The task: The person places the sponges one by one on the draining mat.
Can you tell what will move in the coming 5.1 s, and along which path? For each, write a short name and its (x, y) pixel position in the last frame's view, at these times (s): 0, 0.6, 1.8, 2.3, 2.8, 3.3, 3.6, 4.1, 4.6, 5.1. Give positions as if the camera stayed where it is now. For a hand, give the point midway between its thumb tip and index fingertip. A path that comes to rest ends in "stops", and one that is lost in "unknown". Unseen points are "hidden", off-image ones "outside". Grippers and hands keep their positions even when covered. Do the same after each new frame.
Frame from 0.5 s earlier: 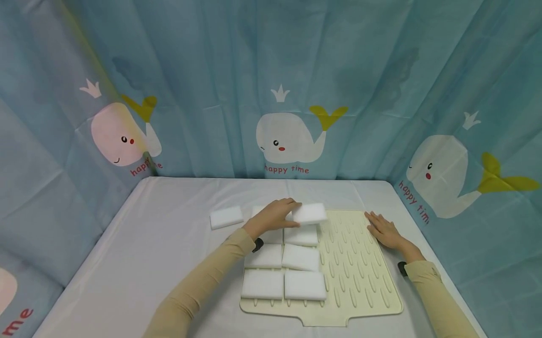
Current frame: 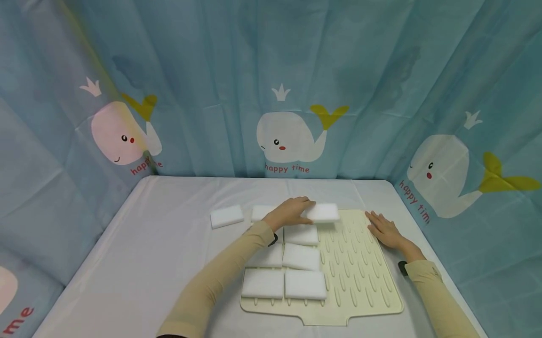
white rectangular sponge: (322, 212) (333, 216) stops
left hand: (310, 215) (320, 217) (314, 214) (305, 213) (295, 209) (279, 206) (265, 207) (243, 211) (224, 216) (217, 218)

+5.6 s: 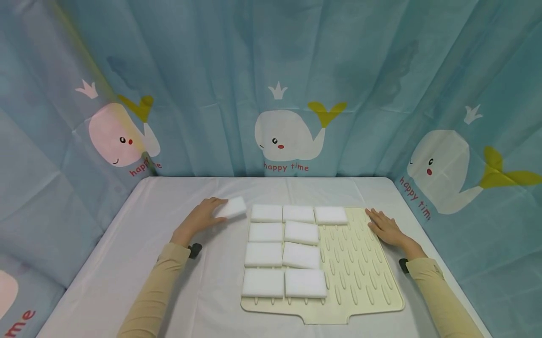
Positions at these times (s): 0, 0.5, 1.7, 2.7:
white rectangular sponge: (231, 208) (247, 205) (300, 215) (337, 230)
left hand: (220, 211) (236, 209) (292, 218) (330, 233)

